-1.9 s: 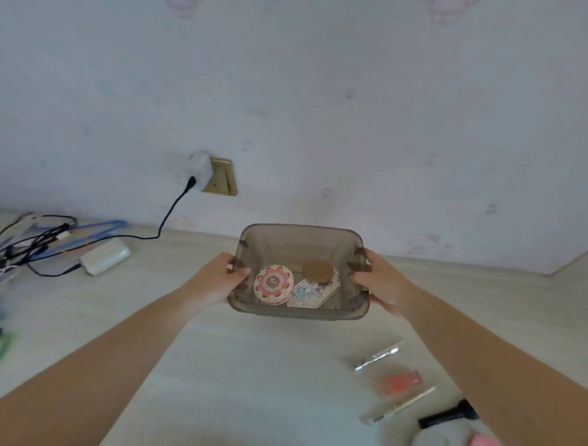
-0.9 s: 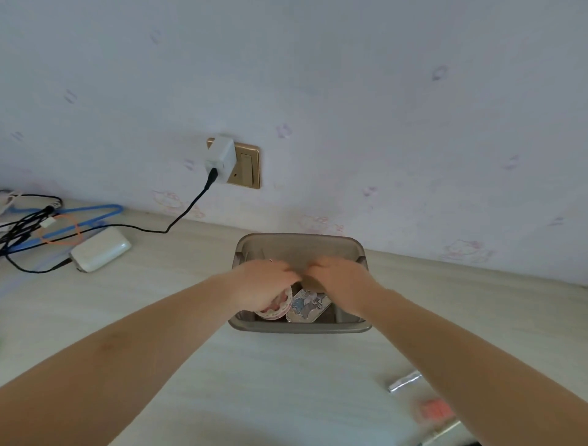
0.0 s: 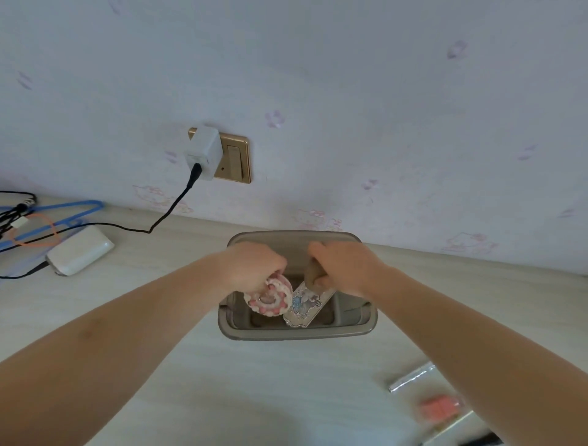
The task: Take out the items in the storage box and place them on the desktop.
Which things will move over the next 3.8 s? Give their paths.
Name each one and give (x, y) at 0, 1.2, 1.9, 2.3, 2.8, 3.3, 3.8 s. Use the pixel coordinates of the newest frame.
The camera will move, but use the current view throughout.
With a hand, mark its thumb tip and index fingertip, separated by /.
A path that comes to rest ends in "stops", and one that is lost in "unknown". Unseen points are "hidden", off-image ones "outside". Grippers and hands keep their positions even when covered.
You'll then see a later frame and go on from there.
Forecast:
ornate pink and white round compact: (268, 295) (339, 401) (342, 390) stops
round brown makeup puff: (314, 273) (388, 429) (387, 418) stops
white and blue decorated eyeshadow palette: (308, 304) (308, 304) (308, 304) (313, 301) (320, 296) (313, 305) (309, 273)
left hand: (266, 286)/(275, 274) (332, 393)/(325, 387) (333, 380)/(329, 369) (361, 332)/(368, 328) (321, 318)/(301, 298) (310, 320)/(294, 276) (301, 300)/(293, 262)
right hand: (321, 280)/(316, 258) (396, 430)/(409, 431) (401, 412)/(407, 396) (420, 321)/(415, 307) (345, 283)/(328, 271) (322, 279)/(314, 272) (326, 279)/(322, 247)

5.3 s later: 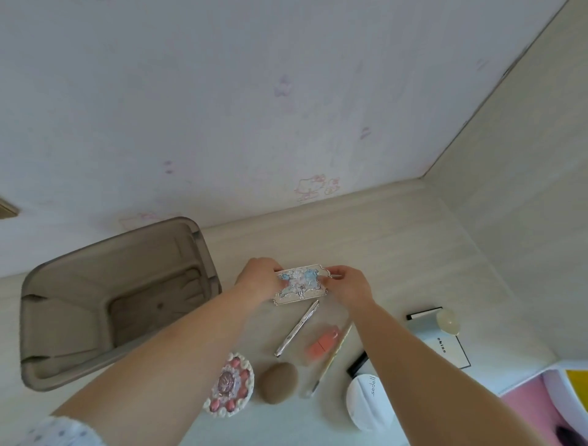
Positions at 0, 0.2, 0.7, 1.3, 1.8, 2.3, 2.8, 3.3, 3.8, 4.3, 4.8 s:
translucent brown plastic storage box: (119, 300) (119, 300) (119, 300) (119, 300) (126, 296) (136, 285) (298, 219) (420, 186) stops
left hand: (284, 281)/(282, 275) (285, 282)/(286, 275) (284, 284)/(279, 265) (162, 234)/(164, 214) (46, 313)/(9, 294) (50, 325)/(60, 320) (233, 232)/(230, 231) (380, 196)/(384, 196) (393, 196)/(392, 195) (398, 197)/(389, 197) (401, 204)/(385, 202)
right hand: (318, 276)/(323, 270) (319, 278)/(324, 271) (317, 282)/(323, 273) (241, 248)/(249, 235) (203, 271)/(211, 266) (219, 272)/(217, 270) (372, 228)/(366, 226) (484, 197)/(478, 188) (482, 194)/(486, 193) (487, 187)/(484, 193) (479, 207)/(469, 209)

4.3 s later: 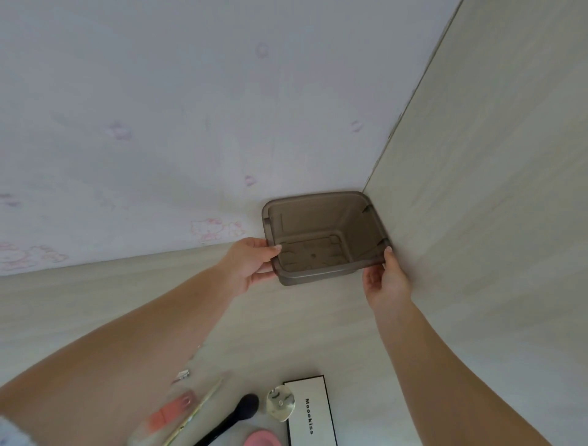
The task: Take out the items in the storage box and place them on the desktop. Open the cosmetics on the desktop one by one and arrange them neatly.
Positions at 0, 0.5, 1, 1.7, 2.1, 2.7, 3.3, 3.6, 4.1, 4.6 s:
left hand: (282, 250)/(281, 248) (278, 258)/(270, 254) (224, 323)/(227, 308) (41, 375)/(46, 358) outside outside outside outside outside outside
right hand: (382, 246)/(379, 252) (367, 267)/(364, 268) (307, 328)/(304, 307) (71, 410)/(58, 399) outside outside outside outside outside outside

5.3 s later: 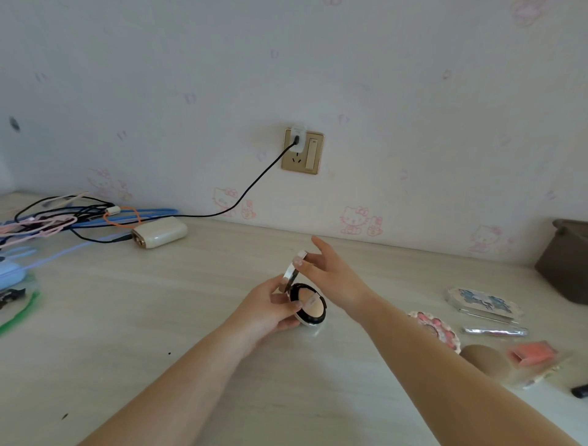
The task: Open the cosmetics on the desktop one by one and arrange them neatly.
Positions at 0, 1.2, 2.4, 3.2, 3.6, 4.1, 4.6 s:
ornate pink and white round compact: (435, 332) (435, 332) (423, 336) (417, 316) (413, 301) (415, 301) (404, 280)
left hand: (301, 301)/(301, 292) (268, 280)/(275, 278) (402, 327)/(395, 288) (417, 343)/(394, 284) (411, 322)/(417, 279) (447, 329)/(428, 303) (409, 272)/(396, 270)
right hand: (293, 260)/(309, 236) (296, 315)/(310, 258) (435, 341)/(426, 295) (415, 340)/(414, 280) (405, 327)/(415, 270) (406, 329)/(419, 271) (420, 305)/(430, 274)

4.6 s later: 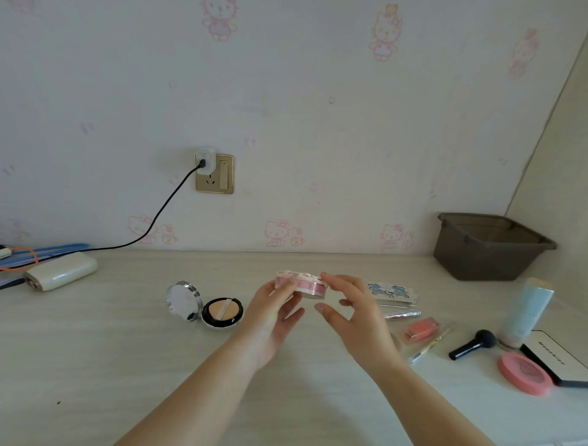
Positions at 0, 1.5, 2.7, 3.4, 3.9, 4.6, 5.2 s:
ornate pink and white round compact: (301, 284) (300, 305) (275, 297) (278, 303) (274, 289) stops
white and blue decorated eyeshadow palette: (391, 293) (391, 293) (391, 293) (391, 293) (391, 293) (384, 287) (354, 261)
left hand: (300, 277)/(299, 276) (307, 302)/(310, 295) (268, 318)/(283, 300) (268, 302)/(270, 283) (327, 284)/(330, 273) (362, 281)/(358, 265) (357, 287)/(345, 232)
right hand: (316, 305)/(318, 275) (294, 289)/(304, 246) (266, 305)/(298, 278) (282, 300)/(317, 269) (392, 287)/(403, 266) (382, 301)/(380, 272) (344, 233)/(342, 246)

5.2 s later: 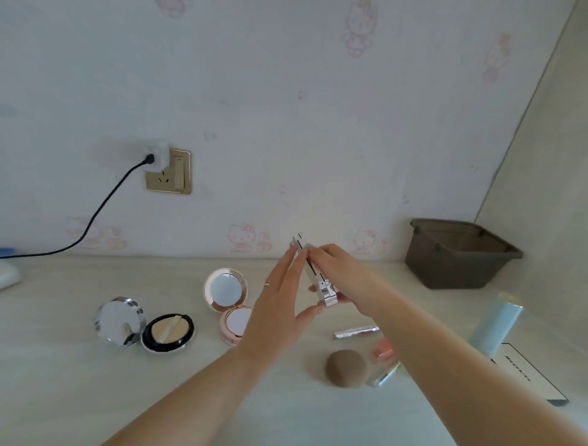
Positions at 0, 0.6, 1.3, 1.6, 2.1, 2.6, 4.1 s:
white and blue decorated eyeshadow palette: (317, 275) (235, 278) (258, 303) (266, 307) (293, 299) (303, 300) (312, 307)
left hand: (320, 303)/(307, 243) (264, 282)/(253, 267) (266, 319)/(260, 285) (273, 343)/(265, 291) (294, 346)/(286, 308) (304, 329)/(302, 313) (348, 340)/(346, 314)
right hand: (308, 243)/(306, 256) (262, 284)/(252, 272) (278, 274)/(268, 274) (287, 262)/(276, 256) (300, 259)/(293, 259) (308, 265)/(304, 273) (417, 301)/(408, 294)

